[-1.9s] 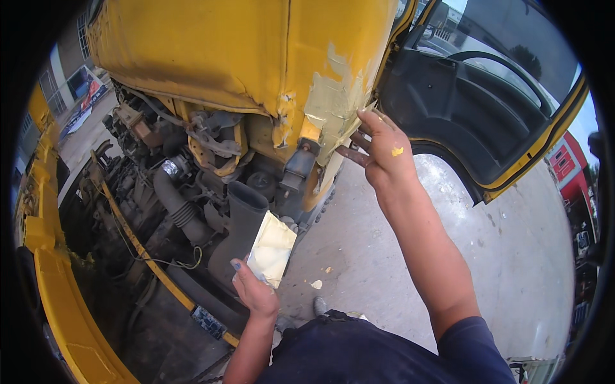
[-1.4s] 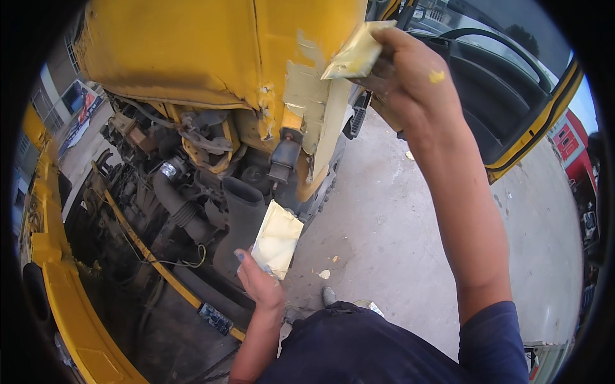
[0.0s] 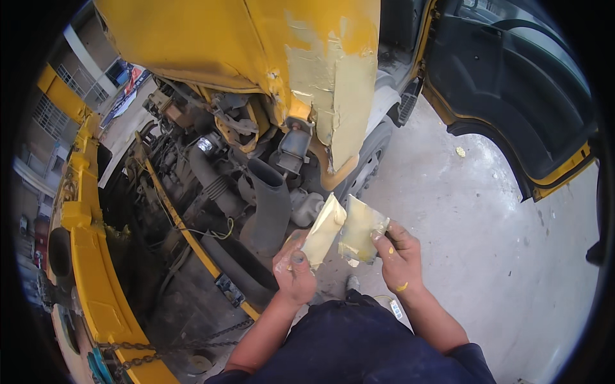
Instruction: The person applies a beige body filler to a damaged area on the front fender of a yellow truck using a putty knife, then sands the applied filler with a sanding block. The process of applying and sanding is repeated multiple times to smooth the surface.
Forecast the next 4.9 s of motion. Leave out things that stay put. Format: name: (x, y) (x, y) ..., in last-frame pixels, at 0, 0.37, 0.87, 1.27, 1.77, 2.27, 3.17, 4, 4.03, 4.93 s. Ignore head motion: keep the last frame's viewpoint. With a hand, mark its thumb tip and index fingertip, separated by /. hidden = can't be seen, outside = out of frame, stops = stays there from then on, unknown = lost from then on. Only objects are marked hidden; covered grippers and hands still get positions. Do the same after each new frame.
filler-covered mixing plate: (324, 230) (337, 232) (322, 229) (290, 239) (325, 276) (319, 283) (283, 283) (293, 297) (293, 296) (290, 303)
metal filler spreader: (362, 229) (361, 233) (334, 261) (367, 247) (356, 268) (356, 270) (339, 269) (334, 140) (334, 140) (334, 133)
left hand: (298, 251)/(312, 229) (328, 245)/(331, 226) (305, 237)/(314, 223) (250, 257)/(280, 230) (279, 282)/(316, 259) (275, 291)/(311, 268) (249, 300)/(274, 275) (270, 311)/(280, 295) (270, 311)/(280, 294) (266, 312)/(274, 298)
right hand: (375, 235)/(370, 224) (370, 241)/(364, 227) (355, 267)/(338, 256) (379, 257)/(370, 244) (363, 282)/(354, 264) (368, 291)/(358, 277) (373, 278)/(335, 290) (359, 166)/(334, 157) (357, 166)/(333, 156) (349, 161)/(330, 146)

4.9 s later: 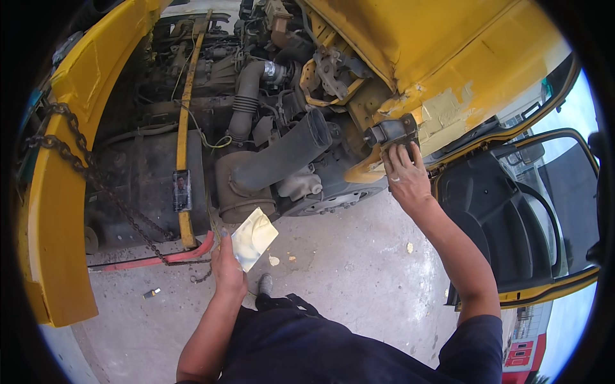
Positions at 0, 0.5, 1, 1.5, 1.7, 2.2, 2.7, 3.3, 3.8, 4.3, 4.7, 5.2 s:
filler-covered mixing plate: (253, 239) (253, 240) (251, 239) (250, 239) (254, 243) (267, 247) (282, 249) (288, 243) (330, 218) (343, 211) (342, 209) (308, 195)
metal filler spreader: (400, 146) (399, 145) (396, 147) (410, 162) (407, 156) (427, 157) (430, 146) (444, 132) (423, 197) (374, 226) (370, 217) (446, 164)
left hand: (225, 231)/(238, 225) (222, 229)/(243, 229) (221, 227)/(239, 229) (223, 228)/(234, 226) (224, 233)/(229, 231) (241, 235)/(257, 237) (257, 240)/(271, 240) (263, 236)/(277, 233) (296, 209)/(320, 205) (310, 195)/(335, 196) (322, 194)/(332, 200) (278, 181)/(299, 186)
right hand: (392, 170)/(389, 151) (390, 171)/(389, 154) (386, 174)/(384, 156) (407, 186)/(394, 168) (406, 178)/(393, 161) (425, 182)/(411, 167) (429, 165)/(417, 152) (443, 150)/(430, 141) (429, 211)/(431, 196) (378, 240)/(376, 219) (368, 243)/(365, 217) (434, 191)/(425, 168)

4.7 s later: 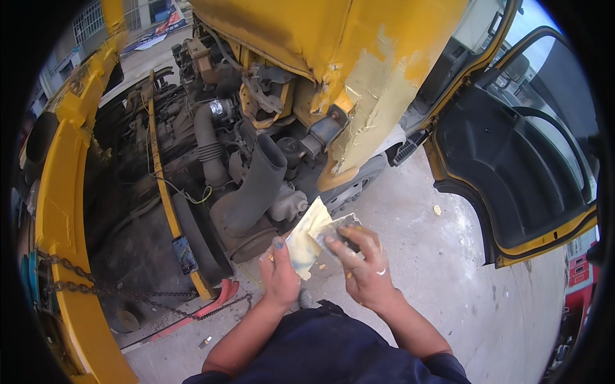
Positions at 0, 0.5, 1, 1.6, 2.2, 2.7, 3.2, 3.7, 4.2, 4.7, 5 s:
filler-covered mixing plate: (306, 237) (274, 231) (274, 235) (276, 238) (271, 241) (273, 240) (276, 240) (272, 241) (267, 244) (269, 250) (265, 259)
metal filler spreader: (338, 234) (406, 141) (387, 108) (389, 110) (384, 141) (396, 119) (412, 106) (395, 136) (374, 158) (406, 104) (384, 134)
left hand: (273, 235)/(298, 228) (238, 232)/(265, 224) (241, 236)/(268, 231) (244, 235)/(269, 234) (240, 237)/(265, 235) (243, 235)/(266, 236) (247, 233)/(267, 236) (243, 232)/(266, 235) (238, 236)/(261, 238) (240, 245)/(262, 244) (237, 257)/(256, 255)
right hand: (350, 259)/(328, 240) (406, 176)/(379, 158) (390, 147)/(370, 128) (384, 146)/(369, 120) (371, 167)/(359, 138) (388, 152)/(367, 126) (404, 134)/(380, 103) (384, 159)/(365, 131) (366, 187)/(349, 164) (409, 128)/(389, 104) (384, 154)/(367, 140)

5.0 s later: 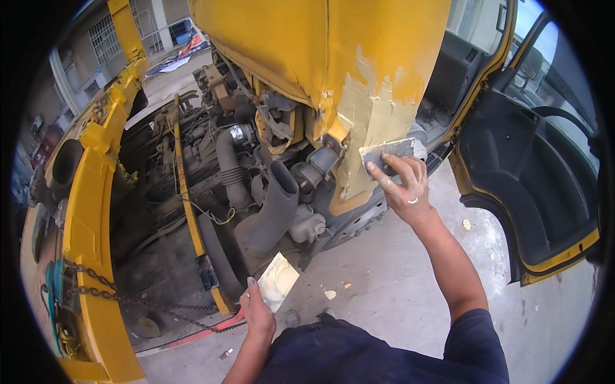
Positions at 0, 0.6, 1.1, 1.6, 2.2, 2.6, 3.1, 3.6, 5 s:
filler-covered mixing plate: (277, 281) (286, 289) (291, 294) (286, 296) (302, 278) (324, 269) (312, 268) (276, 268) (266, 287)
metal filler spreader: (387, 157) (394, 165) (387, 130) (364, 180) (363, 230) (354, 261) (350, 263) (371, 206) (375, 198)
left hand: (249, 278)/(269, 277) (256, 290)/(273, 287) (262, 295)/(277, 290) (258, 295)/(267, 291) (270, 272)/(291, 265) (289, 261)/(319, 254) (277, 266)/(304, 263) (243, 268)/(268, 260) (236, 283)/(257, 279)
right hand: (391, 178)/(368, 166) (393, 188)/(381, 176) (386, 151)/(368, 140) (362, 190)/(346, 189) (367, 246)/(367, 225) (356, 279)/(354, 259) (363, 286)/(338, 269) (377, 231)/(352, 223) (380, 223)/(362, 210)

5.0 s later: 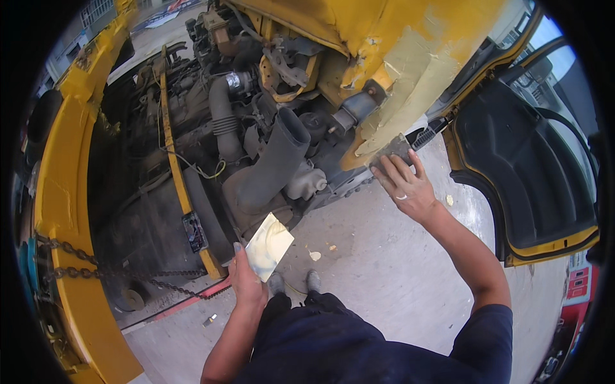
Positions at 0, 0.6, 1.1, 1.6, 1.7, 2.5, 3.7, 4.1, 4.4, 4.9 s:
filler-covered mixing plate: (268, 247) (257, 227) (252, 224) (253, 221) (253, 221) (266, 221) (309, 213) (319, 209) (322, 213) (292, 213)
metal filler spreader: (390, 156) (353, 176) (349, 164) (378, 167) (372, 168) (394, 151) (379, 188) (361, 224) (377, 201) (399, 164)
left hand: (235, 244)/(256, 238) (226, 218)/(251, 212) (221, 216)/(245, 213) (222, 213)/(247, 209) (223, 213)/(246, 209) (237, 216)/(259, 209) (271, 200)/(300, 190) (281, 197)/(311, 188) (283, 204)/(311, 204) (254, 211)/(281, 201)
right hand: (393, 182)/(377, 167) (365, 181)/(361, 174) (361, 161)/(362, 156) (392, 168)/(391, 160) (386, 170)/(386, 163) (408, 154)/(406, 144) (390, 200)/(391, 178) (365, 239)/(356, 215) (385, 230)/(375, 205) (396, 194)/(379, 181)

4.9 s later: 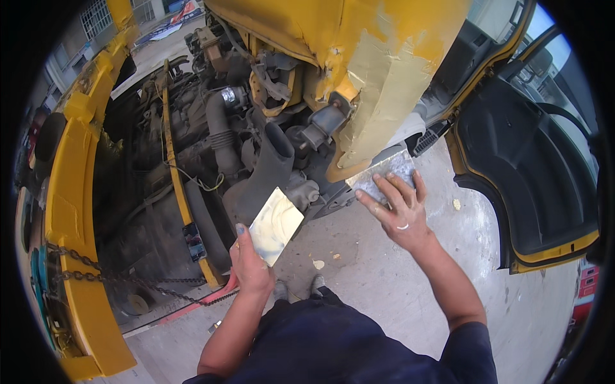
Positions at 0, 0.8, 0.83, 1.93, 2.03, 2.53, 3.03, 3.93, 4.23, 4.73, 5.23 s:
filler-covered mixing plate: (275, 227) (284, 252) (283, 252) (313, 239) (307, 233) (311, 226) (325, 202) (273, 218) (270, 220) (277, 220) (283, 221)
metal filler spreader: (381, 176) (376, 142) (376, 142) (347, 233) (349, 230) (346, 229) (331, 231) (358, 177) (359, 171) (370, 147) (392, 106)
left hand: (237, 225)/(265, 215) (253, 252)/(267, 244) (253, 252)/(266, 245) (275, 237)/(305, 227) (268, 232)/(301, 222) (286, 237)/(298, 226) (314, 218)/(315, 204) (244, 210)/(269, 212) (242, 211)/(266, 213) (252, 208)/(274, 216) (259, 209)/(280, 217)
right hand: (380, 206)/(360, 194) (382, 161)/(362, 157) (384, 160)/(364, 156) (360, 250)/(346, 234) (365, 244)/(355, 229) (355, 235)/(349, 229) (342, 242)/(337, 228) (373, 180)/(372, 171) (372, 169)/(370, 161) (392, 137)/(386, 134) (418, 84)/(413, 88)

